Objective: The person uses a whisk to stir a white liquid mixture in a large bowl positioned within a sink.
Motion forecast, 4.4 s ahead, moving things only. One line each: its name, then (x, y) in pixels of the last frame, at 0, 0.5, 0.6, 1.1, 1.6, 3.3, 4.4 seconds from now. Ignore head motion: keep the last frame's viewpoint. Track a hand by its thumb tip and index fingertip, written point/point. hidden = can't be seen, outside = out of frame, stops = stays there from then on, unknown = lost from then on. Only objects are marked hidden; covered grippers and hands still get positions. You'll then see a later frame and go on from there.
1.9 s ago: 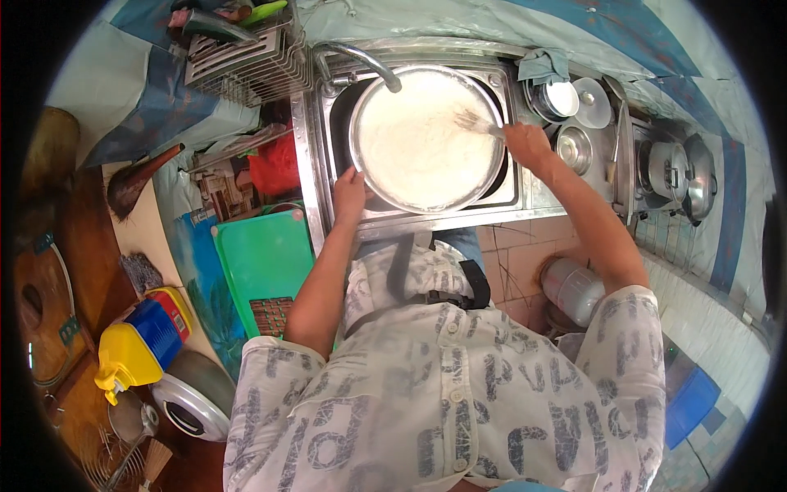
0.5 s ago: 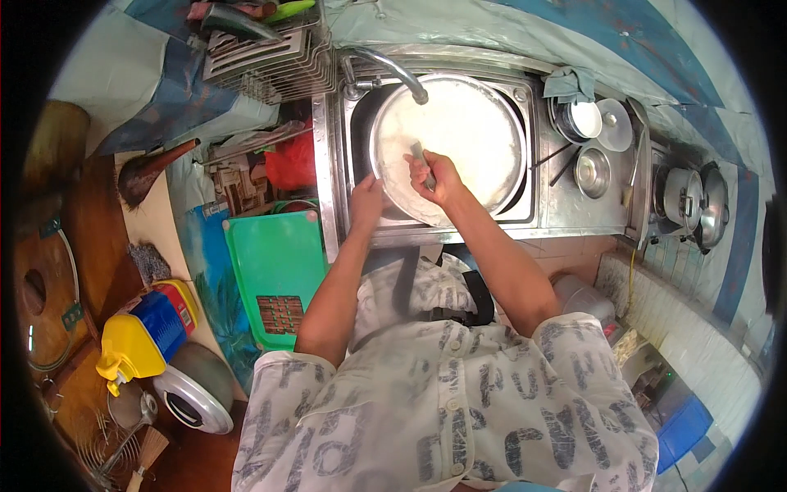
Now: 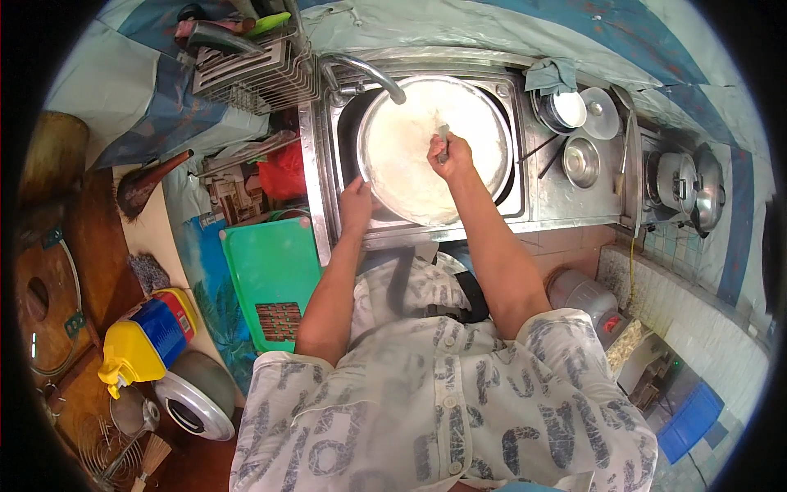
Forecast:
metal wire whisk: (441, 133) (455, 188) (452, 187) (450, 178) (439, 146) (442, 136) (460, 179)
right hand: (446, 135)/(437, 136) (464, 191)/(454, 199) (463, 200)/(457, 212) (461, 185)/(464, 185) (452, 161)/(455, 161) (463, 155)/(470, 152) (485, 190)/(482, 186)

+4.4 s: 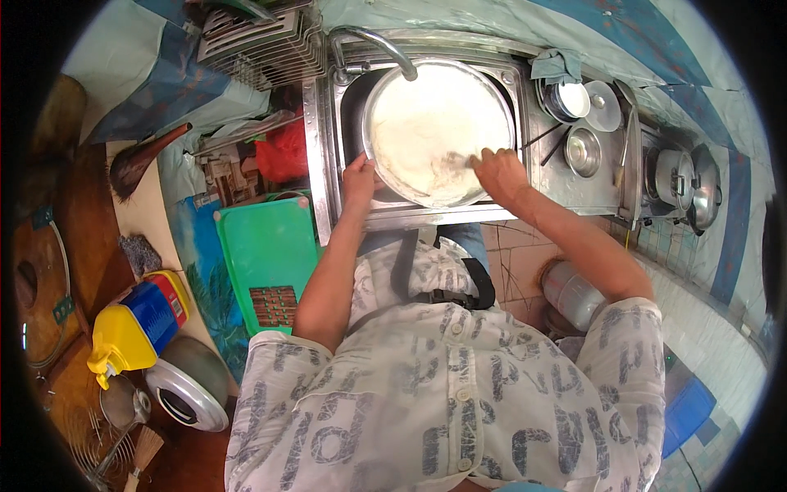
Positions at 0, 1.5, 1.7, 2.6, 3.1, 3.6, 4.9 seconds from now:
metal wire whisk: (464, 161) (449, 201) (424, 188) (453, 126) (457, 154) (434, 148) (441, 124)
left hand: (373, 162)/(372, 153) (371, 163)/(371, 155) (371, 164)/(373, 156) (367, 64)/(375, 80) (360, 63)/(370, 76) (367, 83)/(372, 91) (372, 85)/(372, 98)
right hand: (489, 173)/(486, 169) (454, 200)/(450, 215) (434, 189)/(418, 194) (459, 144)/(457, 148) (460, 163)/(462, 168) (448, 156)/(454, 160) (456, 139)/(456, 145)

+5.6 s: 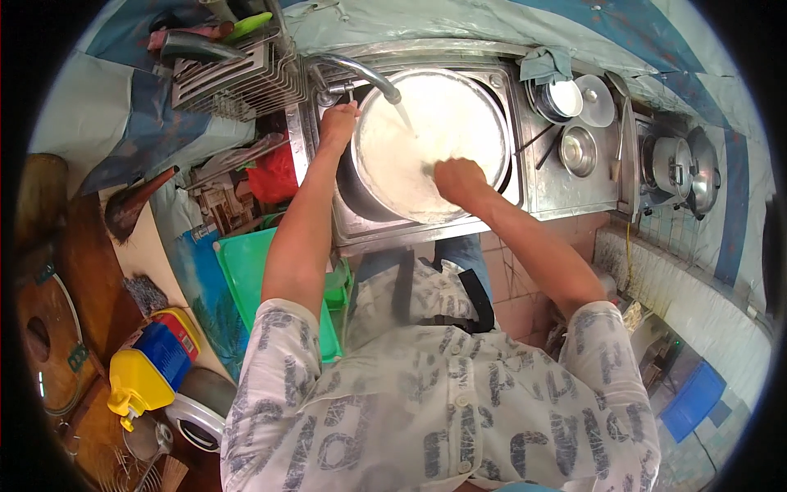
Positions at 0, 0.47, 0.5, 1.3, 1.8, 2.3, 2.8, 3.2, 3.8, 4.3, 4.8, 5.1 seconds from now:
metal wire whisk: (430, 170) (442, 130) (448, 128) (433, 167) (452, 138) (445, 155) (438, 173) (454, 141) (463, 140) (462, 142) (450, 169) (466, 152)
left hand: (358, 102)/(360, 116) (360, 101)/(366, 114) (360, 101)/(365, 115) (348, 103)/(353, 111) (365, 187)/(370, 185) (373, 191)/(374, 189) (372, 193)/(377, 193) stops
right hand: (448, 172)/(448, 172) (459, 145)/(461, 148) (461, 149)/(462, 152) (451, 169)/(454, 169) (462, 159)/(468, 160) (461, 174)/(467, 172) (462, 179)/(465, 177) (474, 170)/(476, 169) (473, 167)/(479, 167) (477, 172)/(480, 171) (474, 183)/(476, 182) (484, 182)/(493, 175)

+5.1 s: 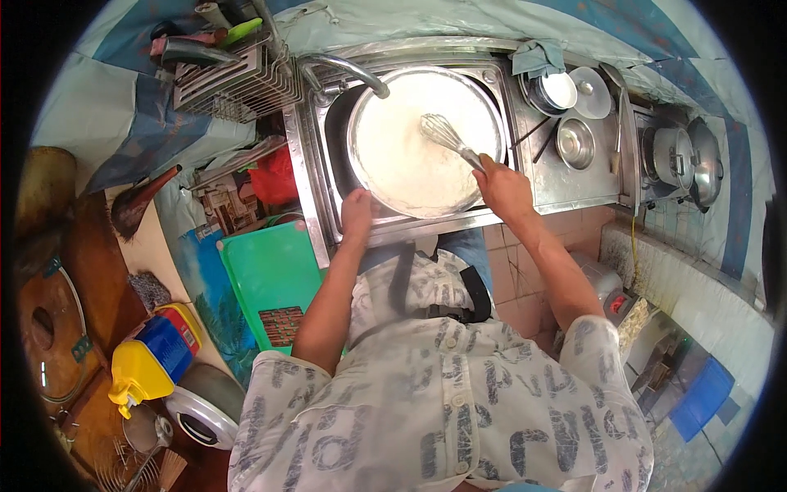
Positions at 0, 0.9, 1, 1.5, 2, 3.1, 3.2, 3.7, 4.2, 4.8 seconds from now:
metal wire whisk: (457, 145) (466, 139) (465, 164) (454, 136) (445, 147) (395, 120) (399, 133) (409, 106) (396, 158) (422, 131)
right hand: (477, 174)/(486, 167) (481, 161)/(482, 160) (479, 172)/(479, 171) (468, 158)/(469, 160) (467, 165)/(469, 164) (417, 115)/(415, 114) (417, 131)/(416, 130) (435, 104)/(435, 105) (421, 153)/(423, 154) (452, 137)/(450, 133)

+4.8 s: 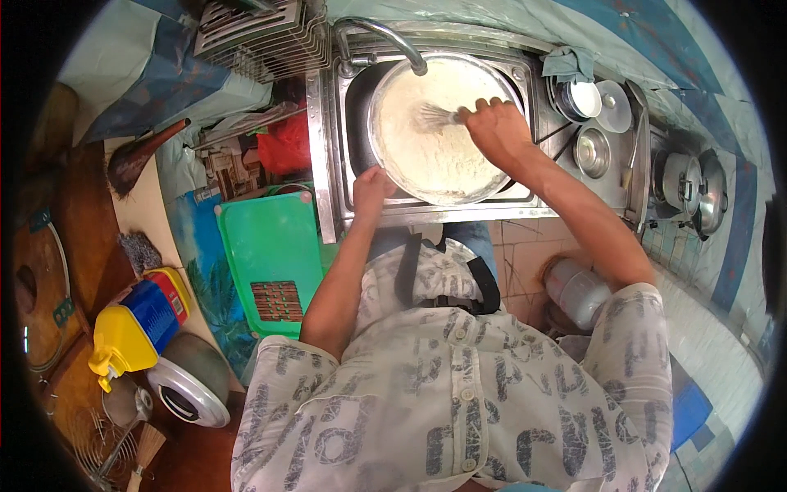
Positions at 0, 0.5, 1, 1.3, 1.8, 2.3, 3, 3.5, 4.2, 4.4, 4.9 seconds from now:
metal wire whisk: (449, 117) (416, 155) (472, 153) (469, 85) (477, 67) (514, 104) (510, 167) (458, 201) (477, 136) (459, 150) (469, 124)
right hand: (478, 128)/(477, 124) (439, 167)/(440, 168) (506, 169)/(489, 156) (510, 96)/(495, 84) (505, 66)/(503, 64) (534, 106)/(533, 100) (532, 187)/(526, 188) (462, 200)/(459, 215) (494, 161)/(504, 170) (479, 165)/(481, 157) (484, 143)/(483, 143)

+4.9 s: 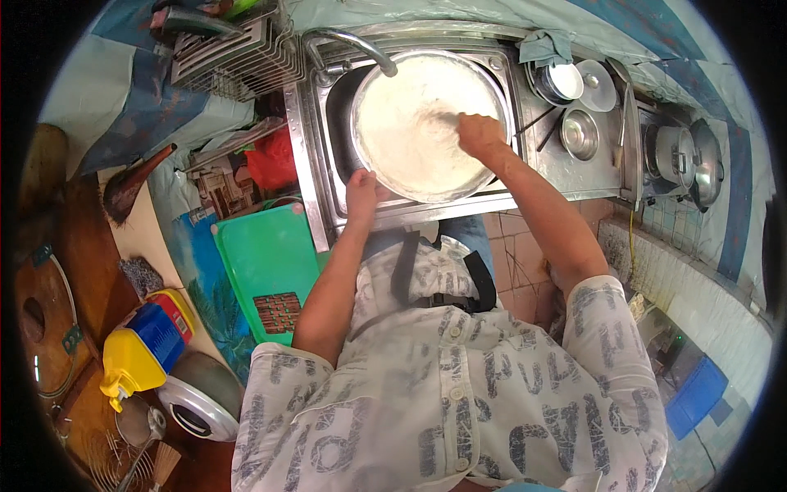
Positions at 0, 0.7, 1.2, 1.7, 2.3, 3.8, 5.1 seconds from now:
metal wire whisk: (449, 119) (453, 109) (445, 150) (444, 115) (437, 134) (450, 152) (466, 120)
right hand: (466, 136)/(465, 137) (466, 129)/(467, 128) (463, 151)/(464, 151) (458, 135)/(459, 133) (462, 143)/(464, 146) (469, 153)/(470, 150) (489, 151)/(491, 146)

